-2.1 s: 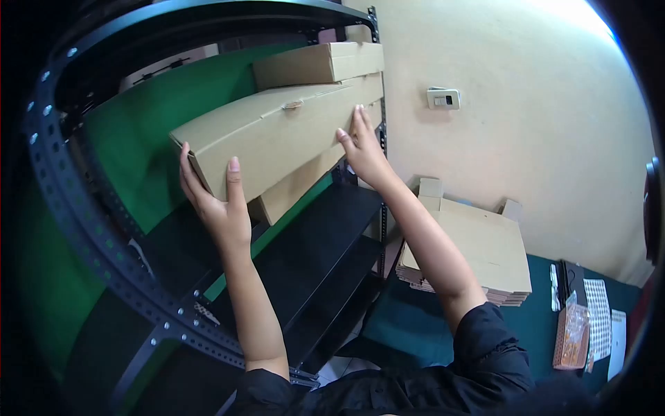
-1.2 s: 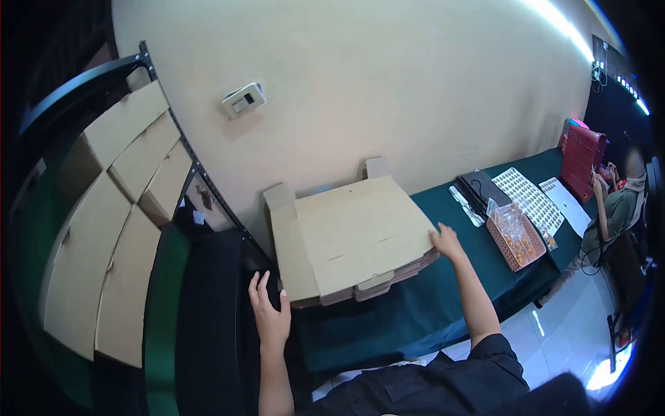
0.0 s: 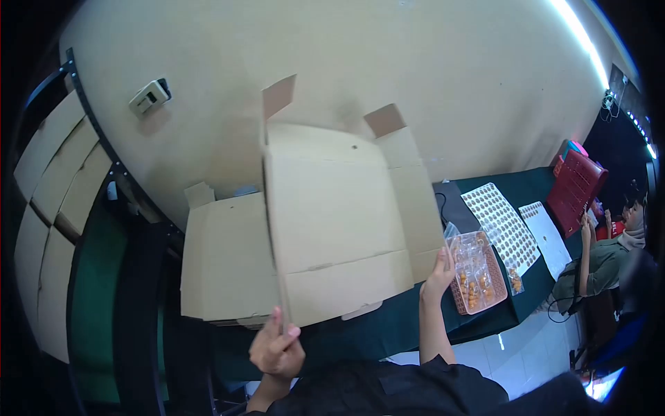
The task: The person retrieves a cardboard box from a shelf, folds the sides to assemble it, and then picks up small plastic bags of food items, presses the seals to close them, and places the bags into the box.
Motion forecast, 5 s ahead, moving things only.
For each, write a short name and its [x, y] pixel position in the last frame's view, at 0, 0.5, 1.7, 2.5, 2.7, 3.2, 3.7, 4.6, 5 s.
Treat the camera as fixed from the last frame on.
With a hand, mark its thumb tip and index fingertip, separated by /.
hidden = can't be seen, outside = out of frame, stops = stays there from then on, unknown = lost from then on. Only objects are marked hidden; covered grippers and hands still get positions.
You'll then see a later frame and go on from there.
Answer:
foldable cardboard box with open lid: [338, 224] [443, 226] [395, 264] [406, 269] [409, 279] [389, 266] [390, 273] [392, 264] [388, 262]
left hand: [284, 324]/[288, 326] [403, 281]/[407, 275] [370, 324]/[369, 313] [367, 335]/[368, 340] [375, 340]/[375, 346] [377, 342]/[376, 347] [385, 354]/[384, 354] [379, 331]/[355, 312] [378, 330]/[344, 315]
right hand: [445, 251]/[442, 243] [501, 243]/[497, 237] [451, 275]/[452, 269] [472, 258]/[467, 263] [483, 231]/[471, 228] [445, 197]/[429, 195] [433, 235]/[427, 224] [418, 219]/[414, 209] [421, 214]/[411, 205]

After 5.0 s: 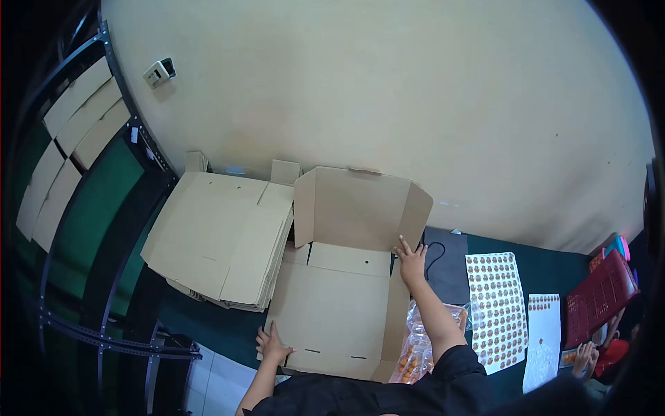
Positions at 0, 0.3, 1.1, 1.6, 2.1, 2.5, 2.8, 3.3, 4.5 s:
foldable cardboard box with open lid: [338, 294] [339, 296] [344, 278] [347, 286] [344, 291] [351, 300] [348, 301] [352, 304] [355, 307]
left hand: [295, 352]/[272, 322] [294, 353]/[268, 321] [292, 352]/[289, 338] [295, 353]/[293, 337] [293, 360]/[287, 355] [296, 354]/[289, 354] [284, 346]/[287, 347] [301, 346]/[305, 344] [298, 367]/[302, 342]
right hand: [404, 259]/[398, 245] [412, 251]/[409, 233] [296, 249]/[293, 230] [298, 253]/[297, 253] [326, 255]/[334, 255] [339, 286]/[336, 276] [318, 369]/[317, 359] [340, 375]/[340, 358] [339, 387]/[334, 380]

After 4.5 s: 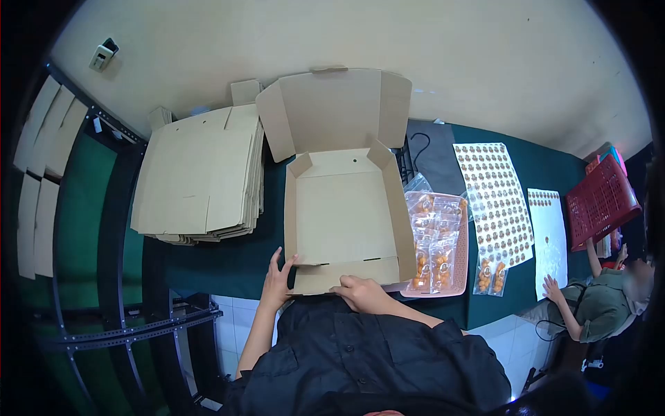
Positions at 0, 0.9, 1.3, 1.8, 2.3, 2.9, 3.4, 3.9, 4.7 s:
clear zip bag of orange snacks: [443, 267] [443, 267] [443, 267] [443, 267] [443, 267] [443, 267] [443, 267] [444, 254] [358, 251]
left hand: [301, 286]/[297, 256] [297, 280]/[289, 261] [303, 270]/[295, 258] [310, 272]/[303, 252] [313, 260]/[316, 260] [296, 257]/[282, 239] [288, 246]/[286, 242] [324, 249]/[319, 228] [355, 246]/[355, 239]
right hand: [344, 297]/[337, 290] [410, 250]/[413, 239] [391, 259]/[397, 236] [374, 272]/[371, 247] [366, 258]/[359, 253] [391, 235]/[391, 226] [387, 246]/[388, 228] [439, 262]/[456, 256] [364, 245]/[360, 244]

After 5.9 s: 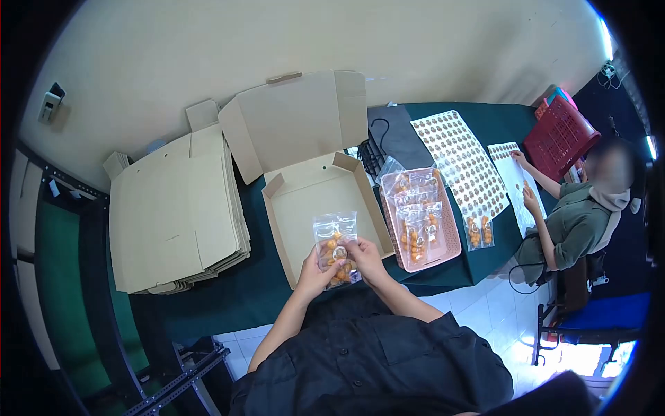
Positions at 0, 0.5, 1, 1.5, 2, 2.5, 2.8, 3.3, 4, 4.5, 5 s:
clear zip bag of orange snacks: [338, 250] [323, 253] [320, 254] [334, 268] [337, 274] [327, 270] [315, 277] [317, 252] [319, 252] [326, 254] [333, 260]
left hand: [341, 262]/[333, 241] [323, 256]/[317, 241] [304, 247]/[314, 244] [340, 279]/[332, 251] [330, 253]/[334, 248] [318, 248]/[322, 243] [299, 264]/[314, 263] [322, 260]/[321, 247] [270, 245]/[285, 249] [324, 253]/[324, 240] [315, 254]/[328, 241]
right hand: [343, 245]/[339, 241] [333, 248]/[326, 243] [330, 249]/[321, 245] [347, 240]/[343, 238] [346, 246]/[343, 246] [332, 250]/[333, 253] [335, 261]/[329, 260] [326, 255]/[324, 240] [347, 231]/[331, 234] [334, 229]/[335, 219] [341, 235]/[336, 238]

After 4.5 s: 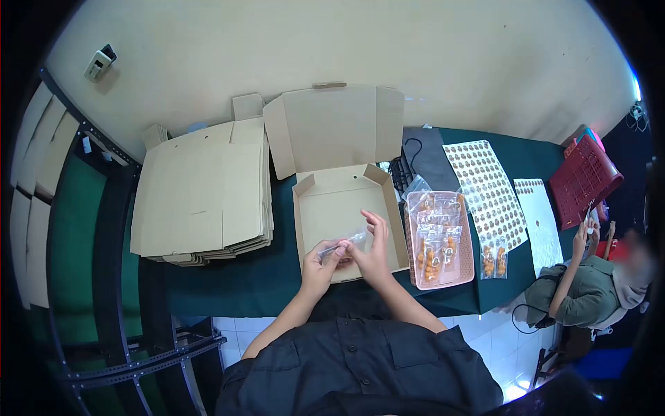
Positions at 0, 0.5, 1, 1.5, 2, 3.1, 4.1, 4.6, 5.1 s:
clear zip bag of orange snacks: [345, 251] [351, 258] [347, 245] [341, 248] [336, 246] [338, 245] [318, 246] stops
clear zip bag of orange snacks: [429, 259] [429, 259] [429, 259] [429, 259] [429, 259] [429, 259] [429, 259] [429, 259] [382, 245]
left hand: [343, 251]/[345, 240] [334, 249]/[349, 241] [339, 247]/[348, 243] [351, 262]/[344, 247] [344, 260]/[337, 246] [338, 265]/[340, 262] [309, 262]/[300, 245] [305, 264]/[301, 245] [357, 258]/[357, 239]
right hand: [356, 229]/[359, 219] [362, 237]/[356, 239] [351, 249]/[348, 236] [369, 237]/[356, 248] [357, 258]/[357, 271] [348, 257]/[346, 262] [378, 234]/[377, 225] [437, 259]/[453, 250] [391, 252]/[387, 244]

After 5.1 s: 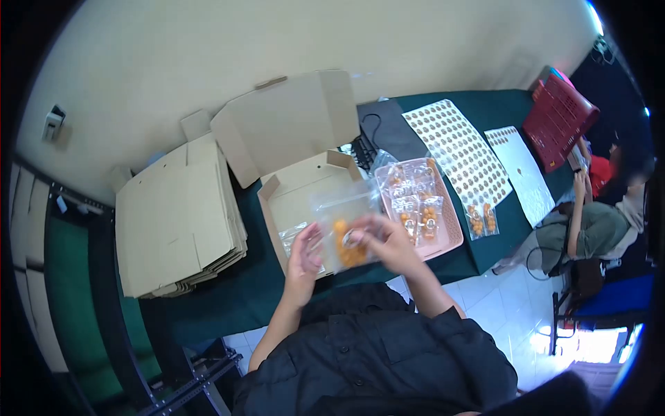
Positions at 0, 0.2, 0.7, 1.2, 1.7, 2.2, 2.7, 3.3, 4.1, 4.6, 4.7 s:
clear zip bag of orange snacks: [348, 231] [319, 242] [314, 238] [308, 236] [317, 234] [317, 234] [311, 238] [330, 247] [313, 246] [326, 258] [331, 263]
left hand: [323, 251]/[321, 230] [321, 247]/[321, 230] [306, 245]/[309, 230] [295, 244]/[305, 231] [308, 242]/[315, 230] [326, 254]/[315, 234] [302, 246]/[307, 235] [332, 264]/[322, 240] [310, 258]/[300, 234] [329, 260]/[329, 247] [325, 255]/[327, 243]
right hand: [356, 236]/[351, 228] [327, 249]/[320, 242] [318, 240]/[312, 239] [318, 237]/[312, 236] [323, 236]/[317, 239] [326, 230]/[317, 235] [319, 243]/[310, 241] [335, 231]/[330, 232] [323, 247]/[316, 236] [320, 256]/[317, 225] [321, 252]/[319, 237]

